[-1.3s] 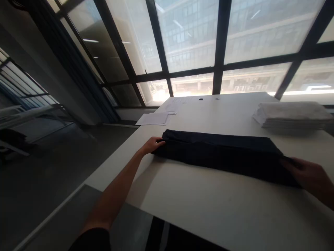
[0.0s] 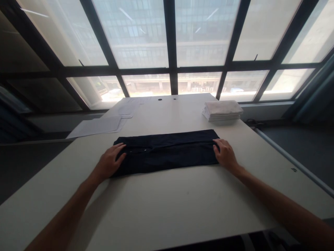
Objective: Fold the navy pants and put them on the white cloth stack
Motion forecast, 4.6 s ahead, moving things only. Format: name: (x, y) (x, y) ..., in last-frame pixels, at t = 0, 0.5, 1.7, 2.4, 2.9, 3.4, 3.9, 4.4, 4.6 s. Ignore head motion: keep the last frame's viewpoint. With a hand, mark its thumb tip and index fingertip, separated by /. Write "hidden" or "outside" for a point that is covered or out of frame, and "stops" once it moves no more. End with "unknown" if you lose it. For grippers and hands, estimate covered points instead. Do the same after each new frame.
navy pants: (168, 151) (168, 151) (174, 152) stops
left hand: (125, 154)/(126, 146) (165, 155)/(167, 145) (154, 152)/(152, 154) (165, 158)/(164, 147) (164, 157)/(164, 147) (159, 153)/(160, 145) (118, 151)/(113, 154) (116, 150)/(119, 147) (120, 143)/(124, 137)
right hand: (215, 145)/(211, 140) (172, 152)/(174, 142) (201, 144)/(203, 138) (194, 146)/(193, 138) (203, 143)/(204, 137) (214, 136)/(215, 133) (207, 141)/(207, 136) (204, 142)/(205, 138) (203, 142)/(203, 138)

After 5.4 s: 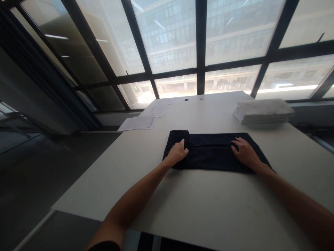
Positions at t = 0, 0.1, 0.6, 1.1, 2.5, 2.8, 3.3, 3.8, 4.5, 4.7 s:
left hand: (186, 148)/(185, 141) (185, 147)/(185, 139) (186, 153)/(190, 139) (191, 150)/(189, 141) (180, 145)/(182, 138) (179, 137)/(178, 132) (191, 146)/(190, 138) (189, 145)/(190, 138) unknown
right hand: (232, 146)/(231, 141) (232, 146)/(231, 141) (231, 146)/(230, 142) (231, 146)/(230, 142) (185, 154)/(182, 146) (184, 158)/(182, 148) (201, 148)/(196, 144) (249, 140)/(252, 141) (248, 138)/(251, 141) (246, 139)/(246, 141)

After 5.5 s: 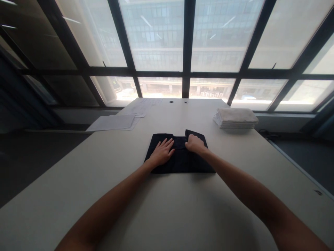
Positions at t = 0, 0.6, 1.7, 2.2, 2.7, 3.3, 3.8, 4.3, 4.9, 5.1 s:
navy pants: (179, 153) (179, 155) (179, 154) (178, 154) (178, 154) (188, 152) (194, 152) (197, 152) (195, 151) (194, 151)
left hand: (174, 150)/(175, 141) (176, 153)/(173, 142) (175, 150)/(174, 142) (161, 146)/(160, 140) (158, 146)/(158, 145) (184, 132)/(180, 124) (197, 132)/(192, 124) (198, 148)/(199, 142) (196, 166)/(205, 151) (192, 165)/(206, 157)
right hand: (186, 144)/(189, 141) (190, 145)/(190, 139) (189, 146)/(189, 140) (189, 146)/(189, 141) (190, 146)/(189, 141) (192, 144)/(186, 142) (192, 138)/(188, 144) (201, 135)/(197, 140) (203, 140)/(206, 135) (203, 136)/(205, 131)

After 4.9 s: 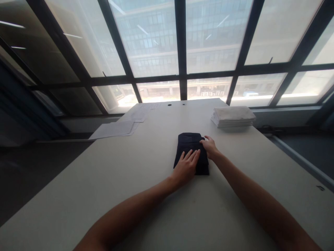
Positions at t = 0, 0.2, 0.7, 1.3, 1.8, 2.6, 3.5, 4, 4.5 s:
navy pants: (192, 153) (191, 152) (192, 153) (195, 153) (183, 147) (183, 146) (182, 148) stops
left hand: (192, 167)/(201, 151) (189, 166)/(202, 157) (192, 169)/(203, 163) (202, 173)/(209, 164) (165, 155)/(171, 149) (180, 150)/(183, 145) (162, 144)/(160, 140) (165, 144)/(165, 139) (167, 141)/(166, 142)
right hand: (200, 141)/(203, 135) (199, 137)/(201, 132) (203, 140)/(202, 134) (203, 138)/(203, 134) (200, 142)/(202, 142) (188, 141)/(184, 134) (188, 137)/(191, 133) (206, 135)/(204, 132) (200, 137)/(200, 139)

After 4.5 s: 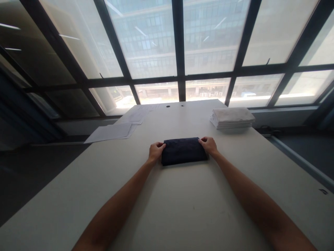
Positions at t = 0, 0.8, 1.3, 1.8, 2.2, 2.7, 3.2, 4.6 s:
navy pants: (184, 151) (183, 150) (184, 150) (185, 154) (199, 155) (228, 120) (232, 112) (232, 112)
left hand: (165, 144)/(165, 145) (180, 155)/(179, 145) (168, 150)/(164, 144) (171, 151)/(170, 153) (183, 151)/(184, 147) (211, 119)/(209, 115) (220, 115)/(216, 108) (180, 149)/(180, 142)
right hand: (199, 139)/(200, 142) (182, 150)/(181, 142) (199, 139)/(200, 137) (199, 145)/(200, 147) (212, 145)/(209, 146) (242, 120)/(241, 114) (244, 110)/(247, 107) (189, 145)/(188, 139)

